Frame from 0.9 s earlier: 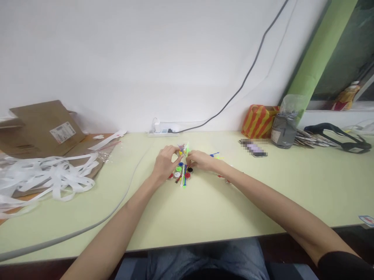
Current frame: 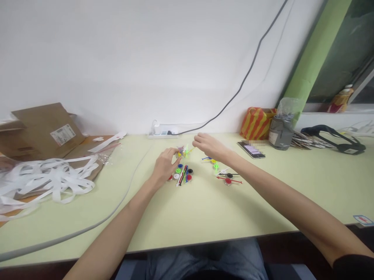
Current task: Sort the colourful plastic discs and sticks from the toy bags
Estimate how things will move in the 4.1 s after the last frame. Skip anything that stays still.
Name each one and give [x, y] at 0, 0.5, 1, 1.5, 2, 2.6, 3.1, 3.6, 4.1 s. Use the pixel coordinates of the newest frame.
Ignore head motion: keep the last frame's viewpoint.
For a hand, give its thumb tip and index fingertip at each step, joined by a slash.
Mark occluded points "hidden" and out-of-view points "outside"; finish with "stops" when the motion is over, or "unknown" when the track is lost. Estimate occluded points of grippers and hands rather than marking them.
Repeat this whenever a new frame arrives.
yellow plastic disc: [179, 155] [187, 156] [197, 159] [198, 161] [195, 164] [200, 184] stops
yellow plastic stick: [191, 151] [203, 150] [204, 160] [203, 162] [198, 165] [198, 186] [195, 186] [198, 183] [198, 183]
left hand: [180, 158]/[181, 154] [188, 160]/[188, 156] [199, 163]/[201, 163] [202, 164]/[202, 164] [198, 167]/[197, 167] [184, 161]/[183, 165] [183, 160]/[184, 164] [185, 161]/[185, 165] [191, 162]/[191, 167]
right hand: [201, 145]/[196, 149] [213, 154]/[207, 153] [204, 160]/[199, 160] [203, 163]/[198, 161] [202, 167]/[196, 168] [200, 181]/[202, 185] [201, 184]/[204, 186] [221, 139]/[213, 137] [218, 142]/[215, 140]

